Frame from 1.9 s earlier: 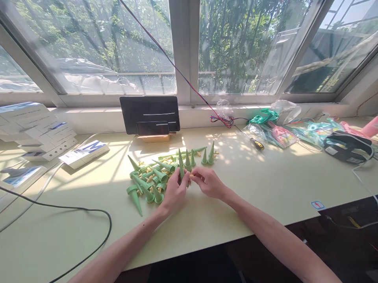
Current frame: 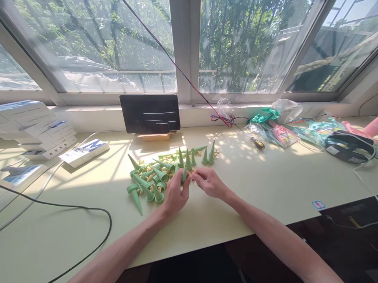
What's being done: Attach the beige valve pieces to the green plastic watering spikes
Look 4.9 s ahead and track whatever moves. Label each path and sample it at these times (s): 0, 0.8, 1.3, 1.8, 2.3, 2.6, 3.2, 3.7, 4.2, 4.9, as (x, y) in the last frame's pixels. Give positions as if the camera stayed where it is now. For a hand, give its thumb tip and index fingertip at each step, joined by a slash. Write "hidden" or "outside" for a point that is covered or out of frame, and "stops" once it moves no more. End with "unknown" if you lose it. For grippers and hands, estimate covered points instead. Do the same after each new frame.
green plastic watering spike: (184, 175) (187, 180) (185, 173) (187, 174) (195, 176) (196, 178) (186, 179) hidden hidden hidden
left hand: (189, 177)/(189, 180) (189, 179)/(192, 180) (190, 174)/(190, 173) (187, 170)/(189, 167) (196, 179)/(198, 178) (198, 182)/(200, 183) (211, 206)/(206, 213) (206, 203)/(198, 211) (206, 202)/(197, 210) (208, 198)/(196, 207)
right hand: (192, 175)/(197, 184) (193, 176)/(196, 184) (194, 171)/(196, 179) (195, 169)/(198, 178) (198, 168)/(197, 171) (196, 171)/(197, 177) (182, 163)/(192, 172) (153, 163)/(161, 166) (156, 165)/(163, 167) (202, 157)/(207, 169)

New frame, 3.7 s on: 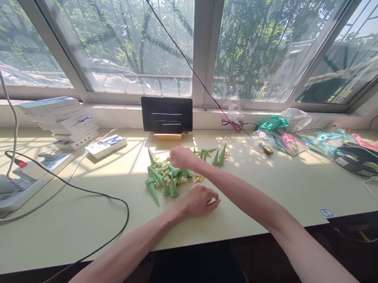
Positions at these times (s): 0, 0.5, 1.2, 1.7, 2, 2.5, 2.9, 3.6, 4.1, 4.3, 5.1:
left hand: (217, 200)/(209, 207) (216, 199)/(208, 206) (218, 196)/(207, 203) (217, 196)/(207, 204) (217, 196)/(207, 204) (217, 197)/(207, 205) (217, 197)/(207, 204) (217, 196)/(207, 204) (218, 196)/(209, 205) (219, 197)/(210, 205) (216, 192)/(207, 201)
right hand: (168, 159)/(175, 162) (170, 161)/(176, 164) (214, 157)/(217, 168) (212, 159)/(209, 165) (205, 162)/(204, 159) (198, 167)/(200, 160) (199, 167)/(200, 162) (202, 168)/(202, 163) (205, 156)/(206, 154) (198, 147)/(199, 146) (201, 160)/(202, 160)

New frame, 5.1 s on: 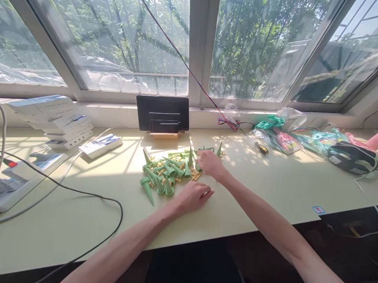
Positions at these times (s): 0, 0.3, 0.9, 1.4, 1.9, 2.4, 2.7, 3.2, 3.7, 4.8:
green plastic watering spike: (198, 165) (198, 158) (200, 144) (190, 145) (198, 154) (199, 155) (200, 151) (215, 138) (209, 162) (221, 190)
left hand: (212, 192)/(203, 200) (210, 191)/(204, 200) (213, 193)/(203, 201) (213, 195)/(204, 203) (212, 195)/(204, 203) (212, 195)/(204, 203) (212, 195)/(204, 203) (210, 188)/(201, 198) (205, 181)/(205, 171) (216, 200)/(218, 195)
right hand: (197, 160)/(198, 159) (196, 166)/(198, 163) (198, 151)/(201, 153) (190, 152)/(193, 149) (196, 161)/(198, 155) (196, 160)/(199, 154) (197, 156)/(199, 152) (208, 145)/(211, 142) (205, 172)/(206, 172) (204, 174)/(202, 173)

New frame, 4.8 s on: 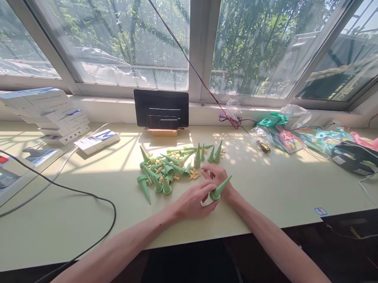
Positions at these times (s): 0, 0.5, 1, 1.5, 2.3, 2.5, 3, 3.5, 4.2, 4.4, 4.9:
green plastic watering spike: (220, 189) (219, 188) (216, 186) (212, 179) (198, 164) (198, 164) (197, 164) (197, 164) (195, 165) (195, 165) (196, 162)
left hand: (214, 199)/(216, 195) (214, 200)/(215, 195) (213, 197)/(214, 193) (211, 191)/(213, 186) (202, 177)/(200, 167) (202, 177)/(199, 166) (201, 175)/(198, 166) (201, 174)/(200, 166) (195, 170)/(200, 166) (194, 170)/(199, 165) (201, 171)/(201, 168)
right hand: (202, 172)/(200, 172) (199, 180)/(195, 178) (200, 185)/(199, 185) unknown

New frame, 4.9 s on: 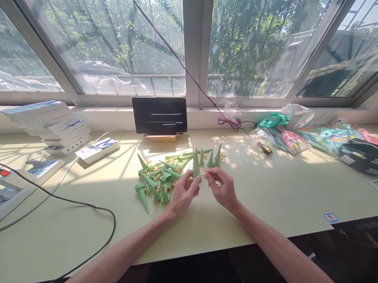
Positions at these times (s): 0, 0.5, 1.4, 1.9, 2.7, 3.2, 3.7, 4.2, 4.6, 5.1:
small beige valve piece: (203, 175) (205, 175) (204, 175) (203, 176) (201, 177) (198, 178) stops
left hand: (200, 177)/(201, 173) (205, 183)/(198, 180) (194, 173)/(198, 174) (196, 173)/(195, 178) (197, 173)/(198, 181) (196, 174)/(195, 177) (195, 175)/(192, 174) (195, 176)/(192, 176) stops
right hand: (207, 175)/(205, 176) (210, 174)/(208, 174) (209, 174)/(208, 175) (208, 174)/(207, 175) (205, 178)/(204, 177) (202, 179)/(202, 178) (199, 180)/(200, 175) (199, 181)/(199, 177) stops

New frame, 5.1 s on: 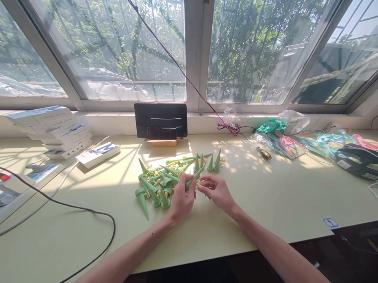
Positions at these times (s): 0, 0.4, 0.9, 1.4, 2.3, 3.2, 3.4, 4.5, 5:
left hand: (197, 181)/(194, 181) (198, 183)/(195, 181) (198, 183)/(199, 181) (203, 191)/(204, 172) (203, 190)/(199, 175) (204, 190)/(202, 177) (204, 190)/(202, 177) (204, 191)/(204, 180) (204, 190)/(204, 181)
right hand: (198, 187)/(199, 183) (200, 181)/(199, 190) (201, 180)/(203, 197) (202, 177)/(202, 194) (200, 180)/(198, 197) (202, 181)/(203, 198) (201, 181)/(202, 198) (202, 182)/(206, 201) (201, 182)/(203, 198)

